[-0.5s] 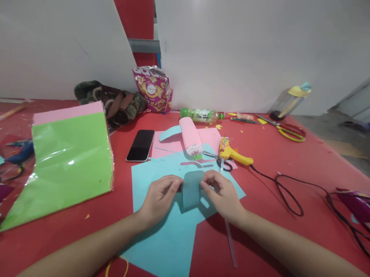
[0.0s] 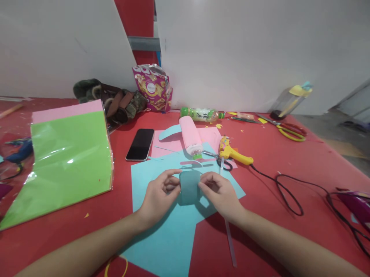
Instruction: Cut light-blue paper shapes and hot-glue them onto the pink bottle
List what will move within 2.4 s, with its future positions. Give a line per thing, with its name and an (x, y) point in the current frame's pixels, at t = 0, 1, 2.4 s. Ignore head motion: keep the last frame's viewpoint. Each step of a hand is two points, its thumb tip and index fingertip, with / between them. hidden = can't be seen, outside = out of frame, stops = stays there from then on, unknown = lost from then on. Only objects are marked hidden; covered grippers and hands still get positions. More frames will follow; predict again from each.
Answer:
light-blue paper cutout strip: (190, 187) (190, 189) (183, 216)
left hand: (181, 185)/(181, 175) (186, 184)/(185, 191) (189, 195)/(191, 202)
right hand: (200, 183)/(202, 187) (199, 184)/(202, 185) (198, 193)/(198, 197)

